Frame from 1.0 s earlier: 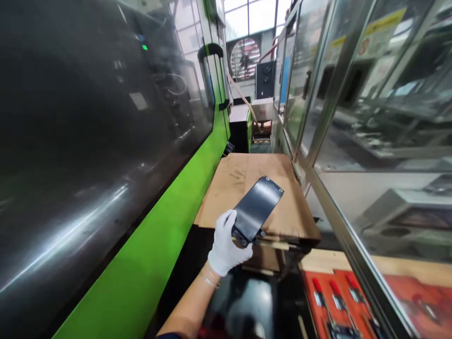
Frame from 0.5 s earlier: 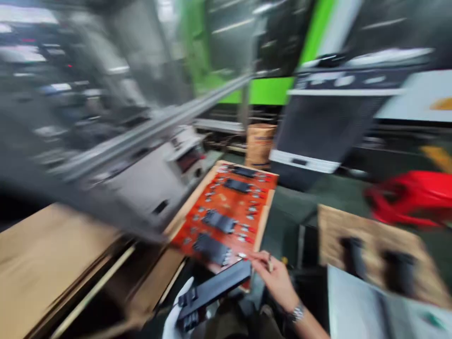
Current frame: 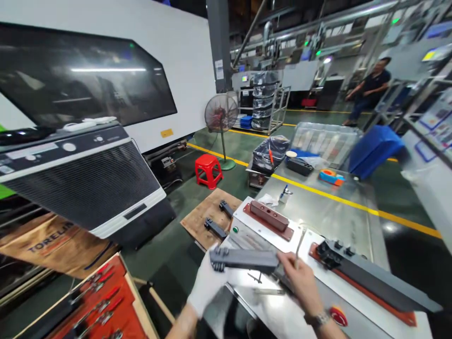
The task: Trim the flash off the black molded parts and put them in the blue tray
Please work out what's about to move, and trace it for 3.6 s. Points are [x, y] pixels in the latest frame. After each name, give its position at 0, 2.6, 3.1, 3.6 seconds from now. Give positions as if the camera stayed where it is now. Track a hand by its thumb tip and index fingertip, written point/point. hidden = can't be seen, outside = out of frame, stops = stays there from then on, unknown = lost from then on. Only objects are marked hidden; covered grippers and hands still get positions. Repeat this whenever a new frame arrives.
black molded plastic part: [245, 259] [275, 217] stops
small trimming knife: [299, 247] [262, 188] [249, 195] hidden
left hand: [228, 268]/[220, 246] [258, 221]/[249, 205] [261, 215]/[259, 199] [258, 215]/[256, 200]
right hand: [277, 250]/[278, 260] [253, 193]/[258, 196] [246, 194]/[251, 196] unknown

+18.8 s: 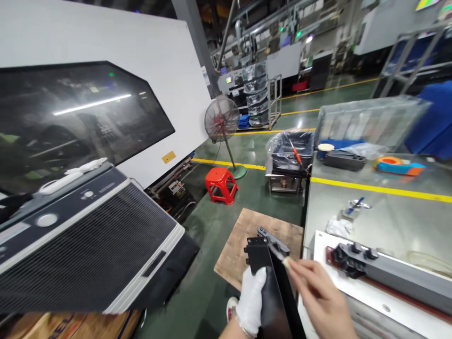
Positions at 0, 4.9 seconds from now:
black molded plastic part: [273, 292] [226, 246]
small trimming knife: [284, 260] [231, 235]
left hand: [261, 269]/[266, 261] [215, 225]/[233, 232]
right hand: [296, 269]/[289, 259] [239, 242]/[236, 234]

